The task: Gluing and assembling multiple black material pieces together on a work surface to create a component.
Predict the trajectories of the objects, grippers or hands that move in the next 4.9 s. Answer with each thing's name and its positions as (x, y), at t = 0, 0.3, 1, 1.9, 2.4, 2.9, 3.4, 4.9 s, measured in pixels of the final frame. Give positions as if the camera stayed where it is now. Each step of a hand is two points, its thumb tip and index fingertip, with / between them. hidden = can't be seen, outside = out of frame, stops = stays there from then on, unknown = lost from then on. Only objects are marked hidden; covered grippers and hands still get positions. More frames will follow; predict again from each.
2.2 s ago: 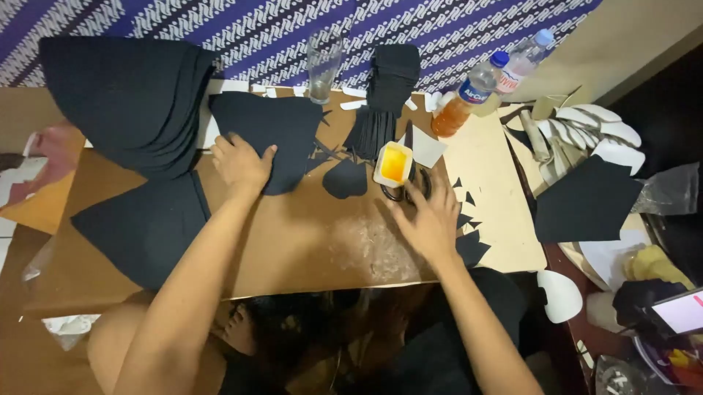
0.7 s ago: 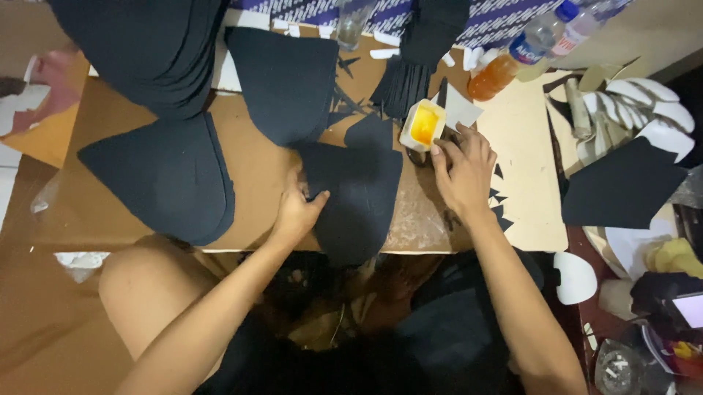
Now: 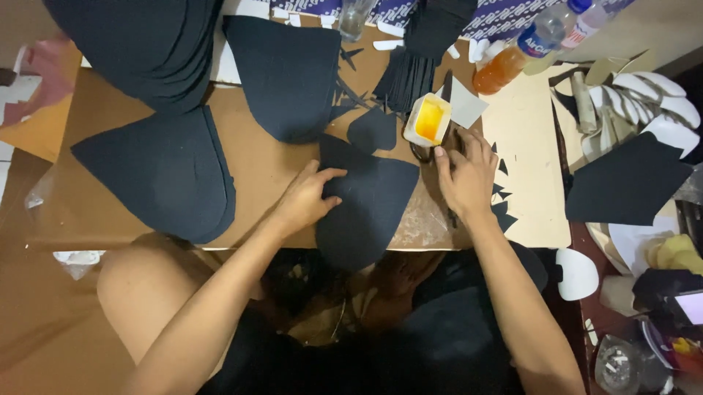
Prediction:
large rounded black fabric panel: (365, 201) (359, 202) (357, 202) (360, 204) (353, 199) stops
left hand: (338, 203)/(346, 176) (334, 218)/(338, 181) (334, 218)/(339, 182) (337, 207)/(341, 177) (333, 204)/(323, 180) stops
right hand: (438, 150)/(446, 163) (375, 201)/(365, 189) (364, 205)/(354, 187) (388, 220)/(371, 203) (377, 213)/(361, 189) (376, 230)/(360, 205) (375, 237)/(362, 210) (370, 224)/(356, 207)

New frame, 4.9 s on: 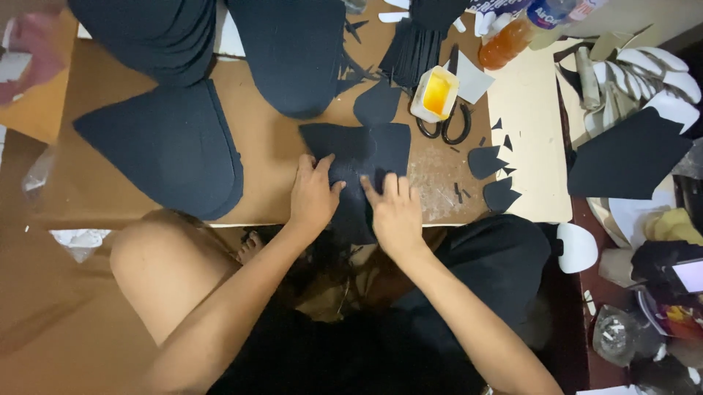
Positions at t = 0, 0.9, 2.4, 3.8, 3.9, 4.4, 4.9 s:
left hand: (341, 183)/(331, 158) (341, 183)/(330, 157) (346, 174)/(316, 151) (320, 185)/(296, 157) (321, 171)/(305, 143) (316, 170)/(300, 145) (298, 172)/(283, 147)
right hand: (378, 198)/(363, 182) (383, 184)/(368, 166) (426, 100)/(431, 106) (413, 174)/(410, 174) (386, 203)/(380, 171) (365, 196)/(367, 169) (351, 187)/(337, 166)

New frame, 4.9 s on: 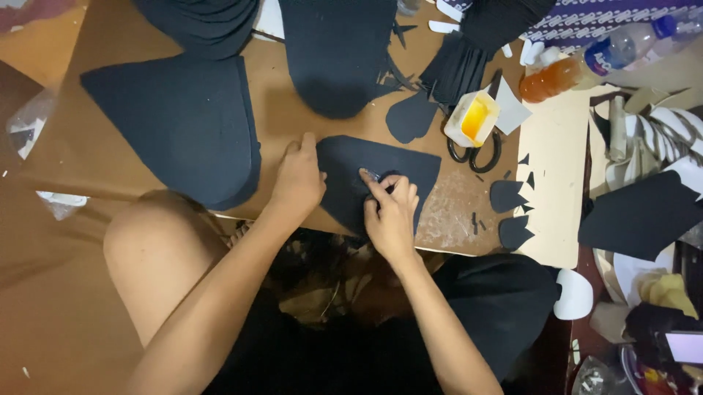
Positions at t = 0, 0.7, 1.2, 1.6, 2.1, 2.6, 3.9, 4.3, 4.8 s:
large rounded black fabric panel: (373, 184) (348, 199) (343, 199) (345, 199) (346, 199) (346, 199) (375, 192) stops
small black tulip-shaped patch: (506, 195) (506, 195) (506, 195) (506, 195) (506, 195) (506, 195) (533, 199) (390, 223) (402, 210)
left hand: (320, 175)/(308, 145) (340, 140)/(345, 120) (346, 138)/(354, 124) (348, 138)/(355, 123) (346, 137)/(354, 124) (345, 140)/(350, 121) (379, 148)/(377, 116) (384, 218)/(366, 214) (418, 236)/(411, 234)
right hand: (372, 200)/(361, 176) (375, 199)/(354, 189) (375, 209)/(350, 205) (380, 199)/(358, 190) (380, 213)/(361, 200) (384, 232)/(368, 232) (545, 206)/(568, 185) (401, 218)/(421, 180) (421, 212)/(452, 186)

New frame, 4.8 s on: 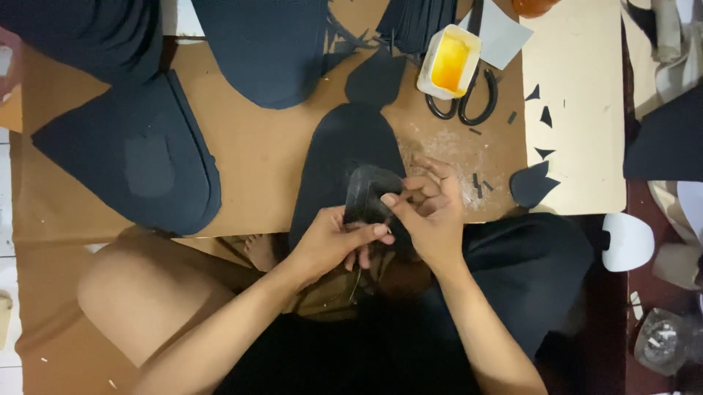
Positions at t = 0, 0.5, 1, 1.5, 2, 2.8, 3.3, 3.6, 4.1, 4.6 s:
small black tulip-shaped patch: (371, 197) (384, 193) (574, 138) (453, 192) (358, 203) (357, 184) (358, 182) stops
left hand: (387, 228)/(385, 224) (397, 234)/(392, 202) (469, 173)/(472, 170) (415, 150)/(434, 170) (344, 195)/(337, 194) (344, 173)/(336, 179) (346, 176)/(336, 181) (344, 168)/(338, 181) (345, 171)/(328, 175) (343, 171)/(337, 169)
right hand: (390, 197)/(422, 159) (403, 194)/(437, 159) (590, 156)/(665, 157) (472, 181)/(527, 135) (372, 197)/(399, 156) (371, 172)/(398, 150) stops

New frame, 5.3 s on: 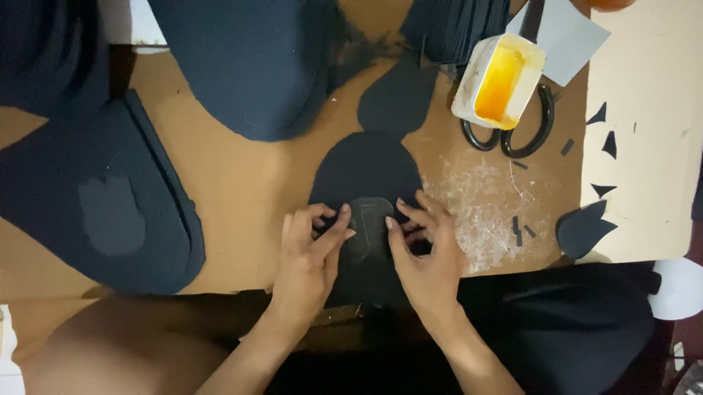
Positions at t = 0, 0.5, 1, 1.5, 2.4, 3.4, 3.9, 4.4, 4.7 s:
small black tulip-shaped patch: (370, 228) (370, 229) (370, 230) (365, 230) (361, 229) (368, 243) stops
left hand: (346, 229)/(352, 210) (348, 235)/(358, 212) (362, 238)/(359, 210) (360, 253)/(358, 213) (372, 284)/(369, 233) (337, 226)/(346, 213) (357, 245)/(355, 217) (357, 266)/(354, 218) (356, 272)/(356, 217)
right hand: (391, 220)/(421, 194) (393, 211)/(422, 186) (390, 212)/(411, 185) (377, 249)/(371, 203) (345, 286)/(384, 220) (434, 249)/(474, 206) (375, 254)/(407, 215) (376, 255)/(405, 198) (377, 274)/(412, 205)

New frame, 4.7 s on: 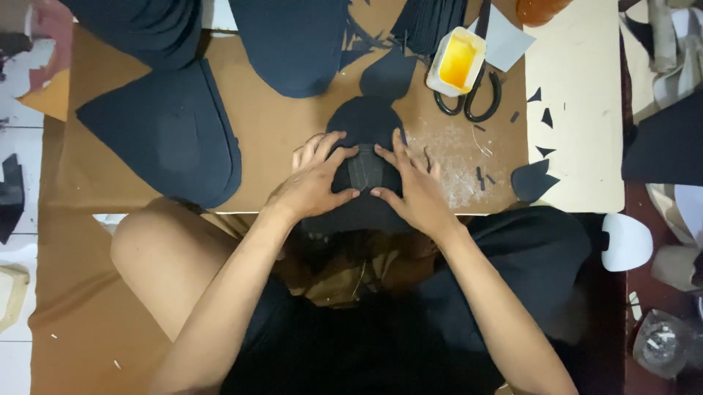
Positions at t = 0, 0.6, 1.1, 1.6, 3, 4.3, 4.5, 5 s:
large rounded black fabric panel: (362, 168) (362, 168) (362, 168) (362, 168) outside hidden hidden hidden
small black tulip-shaped patch: (366, 169) (369, 168) hidden hidden outside hidden hidden hidden
small black tulip-shaped patch: (533, 181) (533, 181) (533, 181) (533, 181) (533, 181) (524, 174) (527, 173) (526, 169)
left hand: (355, 194)/(357, 153) (371, 197)/(367, 160) (426, 134)/(398, 84) (439, 180)/(423, 117) outside (314, 130)/(324, 161) (327, 130)/(334, 149) (302, 95)/(297, 86)
right hand: (371, 189)/(395, 128) (377, 190)/(389, 145) (445, 194)/(492, 165) (460, 173)/(490, 153) (455, 177)/(479, 155) (516, 178)/(562, 151) (520, 190)/(565, 159) (512, 184)/(559, 152)

